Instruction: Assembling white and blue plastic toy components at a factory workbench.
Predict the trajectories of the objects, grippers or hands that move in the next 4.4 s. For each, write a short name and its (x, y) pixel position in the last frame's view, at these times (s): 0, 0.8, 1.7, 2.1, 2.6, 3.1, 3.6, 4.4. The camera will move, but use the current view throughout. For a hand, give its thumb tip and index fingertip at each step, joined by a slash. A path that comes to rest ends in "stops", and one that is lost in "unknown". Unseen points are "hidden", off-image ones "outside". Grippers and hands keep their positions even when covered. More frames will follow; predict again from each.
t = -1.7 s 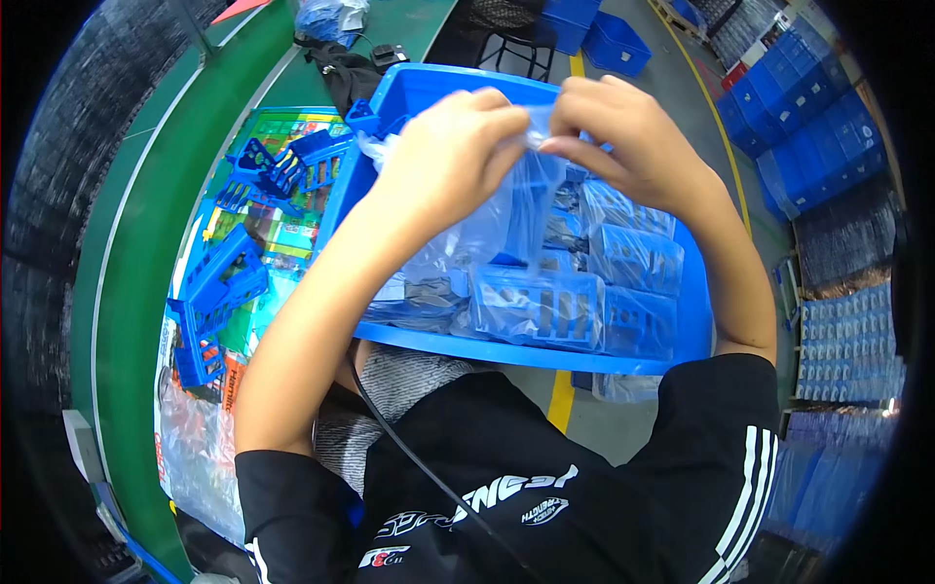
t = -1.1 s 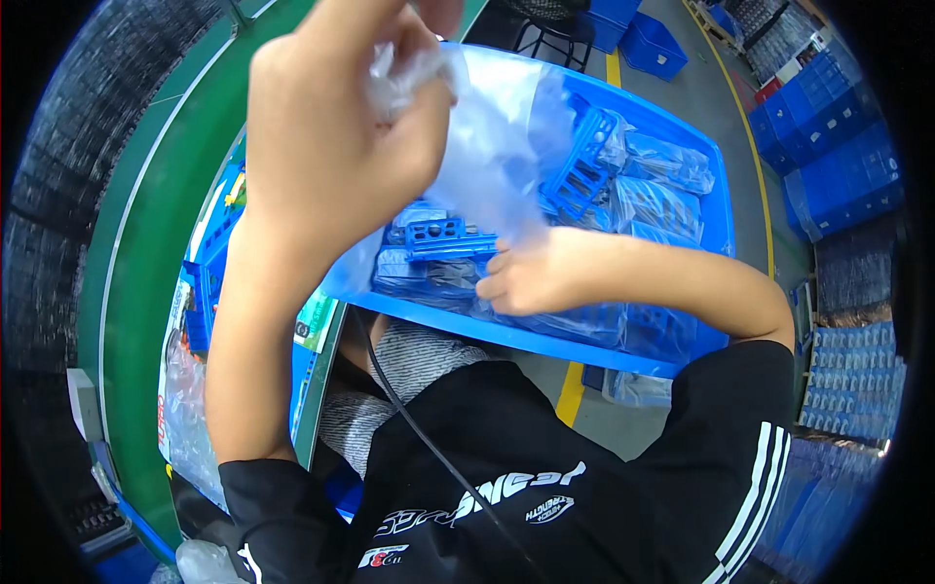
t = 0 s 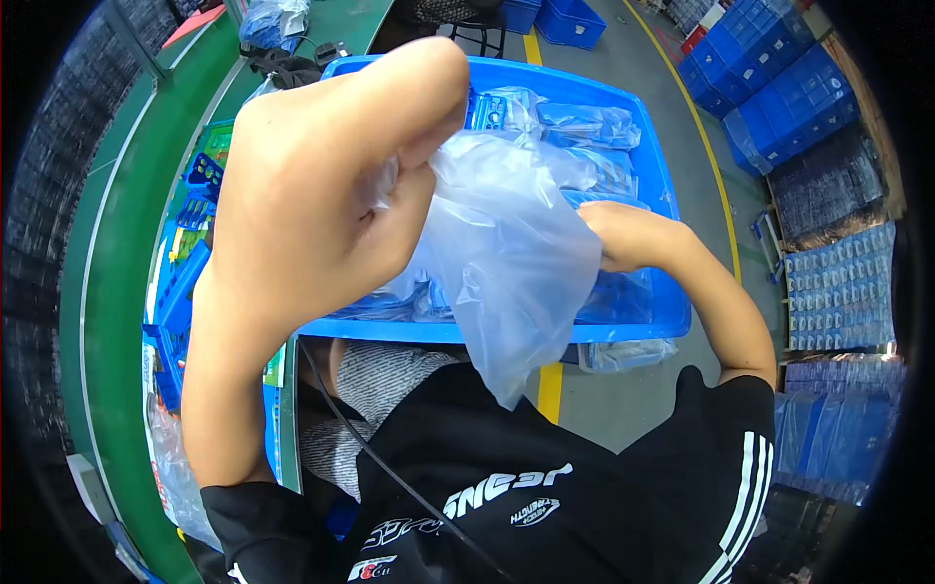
bunch of clear plastic bags: (500, 241) (387, 263) (414, 281) (366, 275) (350, 277) (381, 297) (442, 386) (330, 189)
small clear plastic bag: (585, 219) (585, 219) (588, 240) (593, 230) (603, 239) (651, 213) (559, 212) hidden
small clear plastic bag: (603, 172) (603, 172) (603, 172) (603, 172) (603, 172) (603, 172) (583, 186) (565, 198)
left hand: (385, 156)/(385, 151) (304, 141)/(294, 120) (281, 222)/(253, 228) (199, 193)/(184, 166) (201, 231)/(183, 215) (341, 185)/(297, 200) (572, 276)/(545, 66) (166, 237)/(124, 212)
right hand: (575, 266)/(565, 258) (626, 204)/(654, 209) (549, 205)/(581, 203) (567, 186)/(578, 185) (575, 201)/(584, 197) (713, 172)/(724, 197) (617, 80)/(565, 127) (541, 172)/(538, 162)

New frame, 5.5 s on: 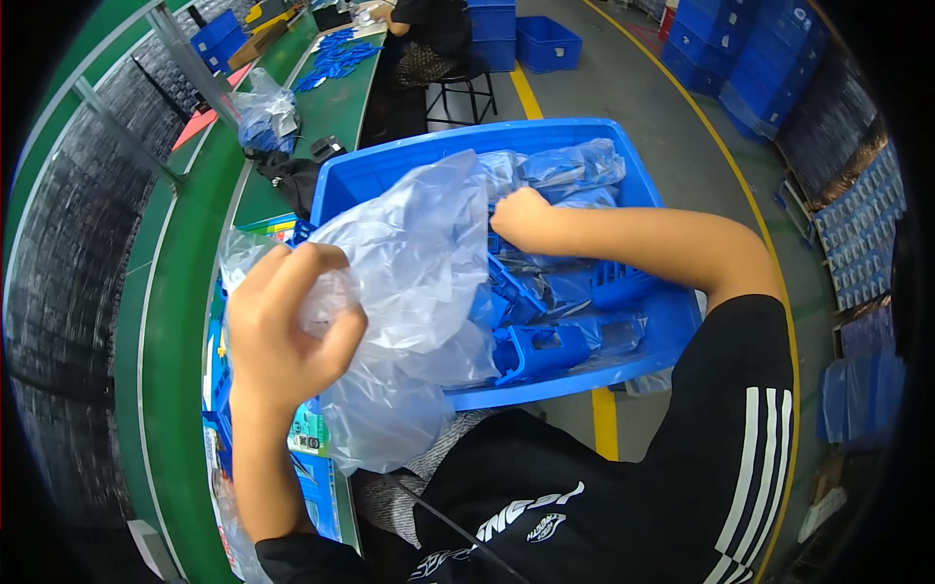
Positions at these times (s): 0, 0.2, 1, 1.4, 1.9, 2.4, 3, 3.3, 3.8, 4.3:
bunch of clear plastic bags: (392, 307) (377, 315) (463, 333) (341, 269) (320, 315) (366, 312) (261, 407) (265, 403) (262, 402) (292, 357)
small clear plastic bag: (570, 212) (553, 233) (581, 201) hidden hidden hidden hidden hidden hidden hidden
small clear plastic bag: (573, 166) (573, 166) (566, 180) (563, 187) (582, 185) (515, 112) hidden hidden hidden hidden
small clear plastic bag: (500, 171) (500, 171) (500, 171) (500, 171) (500, 171) (496, 177) (492, 184) (459, 205) (537, 197) (509, 182)
left hand: (338, 306)/(332, 273) (329, 318)/(323, 286) (510, 223)/(493, 164) (239, 258)/(218, 234) (219, 332)/(211, 275) (408, 231)/(366, 119) (191, 435)/(147, 411) (196, 442)/(161, 421) (209, 435)/(190, 446) (221, 380)/(200, 394)
right hand: (520, 237)/(518, 228) (545, 205)/(537, 202) (508, 109)/(494, 118) (542, 183)/(527, 161) (554, 143)/(568, 148) (492, 43)/(489, 73) (461, 171)/(455, 178) (419, 194)/(417, 192) (502, 178)/(494, 176) (485, 128)/(490, 120)

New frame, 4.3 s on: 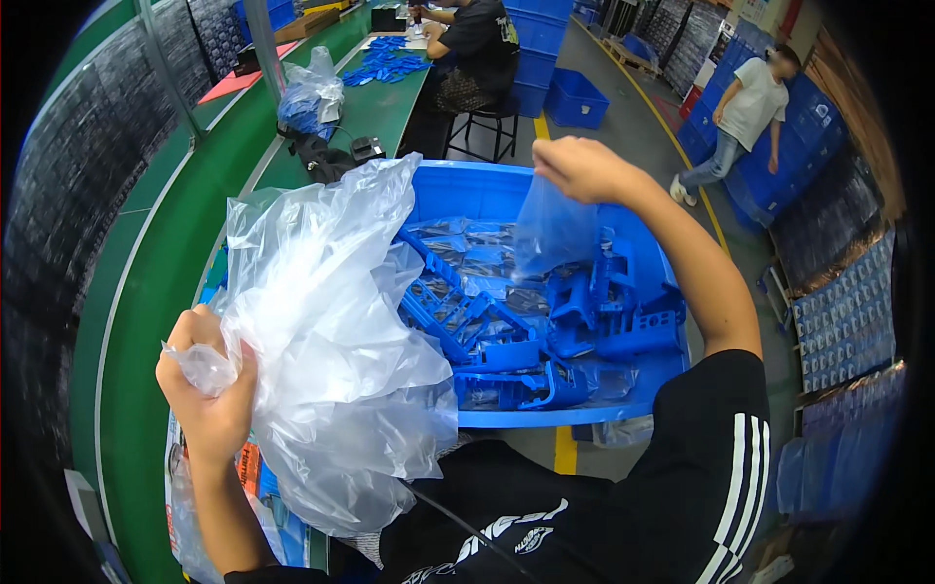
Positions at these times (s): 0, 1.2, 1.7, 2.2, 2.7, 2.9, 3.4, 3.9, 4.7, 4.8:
bunch of clear plastic bags: (333, 343) (158, 355) (163, 314) (185, 462) (253, 527) (254, 526) (520, 486) (479, 508) (248, 522) (234, 522)
large clear plastic bag: (197, 518) (197, 518) (197, 518) (197, 518) (197, 518) (197, 518) (233, 532) (230, 540) (211, 559) (240, 555)
left hand: (243, 350)/(216, 360) (148, 346)/(155, 283) (167, 456)/(96, 362) (186, 478)/(176, 419) (254, 509)/(230, 490) (287, 546)/(244, 527) outside/(238, 582) outside (276, 566)/(269, 566) (321, 538)/(310, 537)
right hand: (542, 172)/(547, 166) (276, 460)/(165, 459) (136, 383)/(105, 286) (275, 465)/(216, 461) (275, 526)/(261, 563) (274, 515)/(242, 540) (522, 496)/(502, 475) (506, 508)/(443, 519) (262, 548)/(247, 523) (318, 548)/(291, 526)

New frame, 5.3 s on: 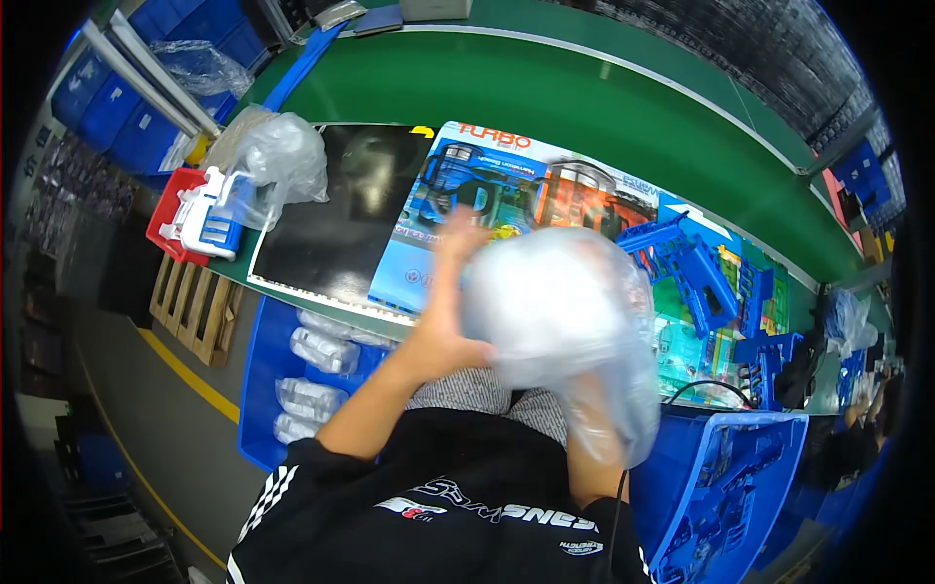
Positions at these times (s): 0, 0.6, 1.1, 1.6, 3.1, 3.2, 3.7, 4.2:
bunch of clear plastic bags: (548, 299) (519, 330) (566, 330) (480, 261) (506, 206) hidden hidden hidden
large clear plastic bag: (573, 328) (516, 352) (564, 346) (481, 288) hidden hidden hidden hidden
clear bag stuffed with plastic bags: (280, 164) (280, 164) (305, 149) (422, 197) (493, 230) (522, 231) (505, 227) (508, 257)
left hand: (539, 361)/(505, 241) (499, 367)/(505, 277) (268, 137)/(262, 124) (469, 222)/(486, 209) (470, 251)/(470, 261) (515, 283)/(512, 291) (524, 272)/(523, 282) (460, 279)/(475, 230)
right hand: (558, 404)/(595, 352) (483, 366)/(511, 297) (524, 350)/(552, 293) (489, 255)/(468, 193) (476, 227)/(476, 205) (468, 227)/(475, 207) (469, 248)/(469, 219) (454, 307)/(444, 279)

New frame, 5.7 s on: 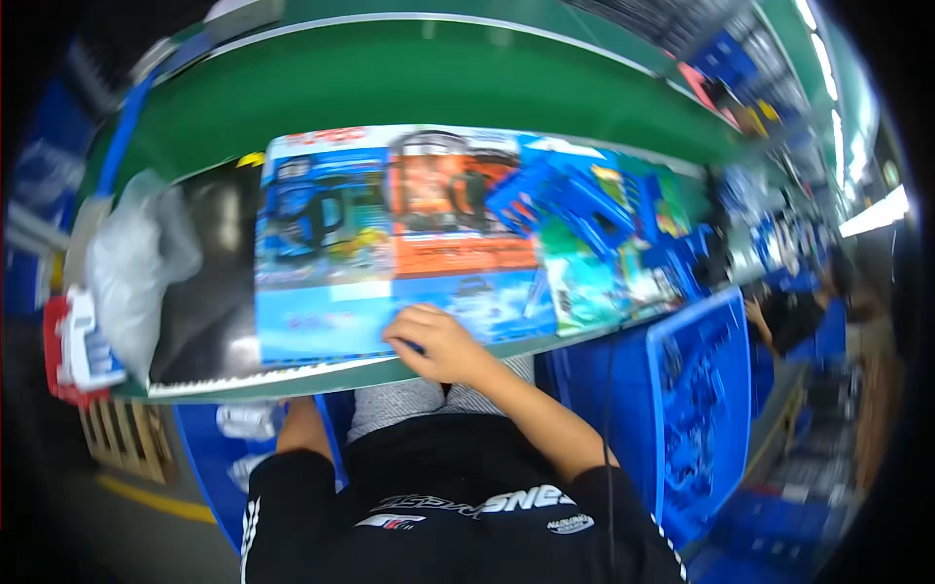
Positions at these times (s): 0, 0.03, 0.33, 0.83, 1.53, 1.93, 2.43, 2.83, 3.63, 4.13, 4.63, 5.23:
clear plastic wrapping bag: hidden hidden (263, 397) (288, 366) (444, 276) (433, 280) (455, 282) (457, 251) (487, 280) (314, 203) (361, 239) (369, 201)
white plastic toy cab shell: hidden hidden (263, 396) (292, 365) (431, 274) (398, 284) (405, 290) (371, 249) (441, 266) (529, 250) (564, 260) (472, 264)
left hand: (310, 320)/(312, 327) (307, 324)/(310, 330) (273, 392)/(278, 385) (263, 430)/(258, 352) (376, 284)/(397, 238) (345, 294)/(361, 242) (347, 307)/(355, 235) (324, 267)/(335, 224) (369, 241)/(363, 210) (240, 204)/(238, 211) (383, 276)/(382, 227) (376, 309)/(396, 261)
right hand: (409, 338)/(404, 333) (404, 340)/(399, 334) (402, 338)/(397, 332) (412, 407)/(382, 325) (521, 292)/(535, 251) (544, 261)/(554, 268) (500, 320)/(520, 300) (607, 363)/(573, 363) (476, 283)/(488, 226) (564, 263)/(542, 226) (621, 282)/(580, 263) (529, 255)/(498, 223)

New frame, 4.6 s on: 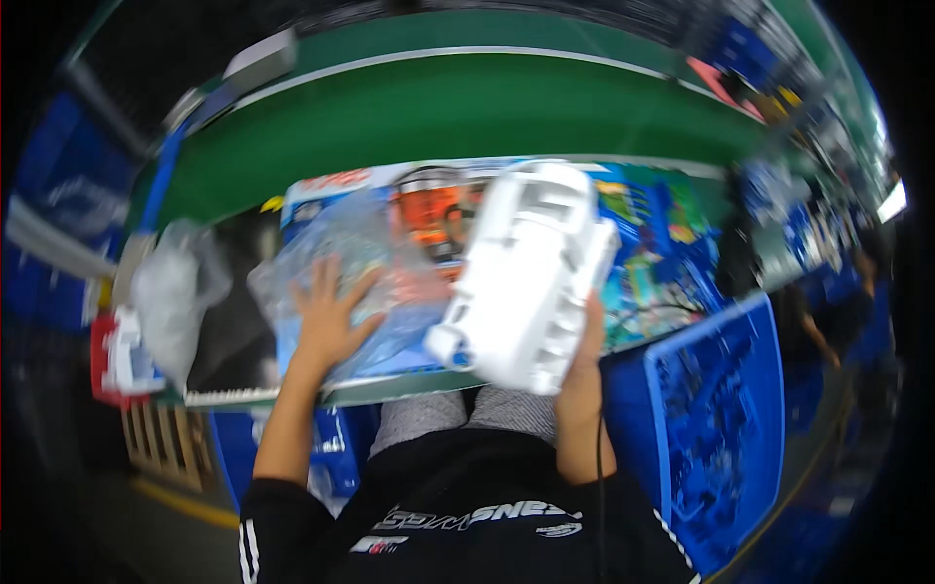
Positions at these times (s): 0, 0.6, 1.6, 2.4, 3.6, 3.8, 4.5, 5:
clear plastic wrapping bag: (348, 285) (340, 254) stops
white plastic toy cab shell: (526, 277) (423, 295) (425, 225) (431, 285) (411, 278) (393, 276) (407, 280) (435, 271)
white plastic toy cab shell: hidden (372, 280) (275, 266) (279, 299) stops
blue slotted plastic toy panel: (513, 213) (513, 213) (513, 213) (513, 213) (489, 197) (470, 205) (476, 216) (506, 185)
left hand: (371, 315)/(365, 271) (334, 343)/(367, 301) (266, 306)/(244, 287) (325, 350)/(326, 312) (382, 330)/(367, 303) (370, 326)/(353, 299) (363, 331)/(352, 304) (392, 311)/(373, 282)
right hand: (588, 289)/(544, 277) (469, 280)/(451, 253) (433, 304)/(458, 226) (423, 337)/(408, 300) (504, 224)/(493, 200) (496, 191)/(501, 153) (464, 186)/(505, 142) (481, 193)/(494, 136)

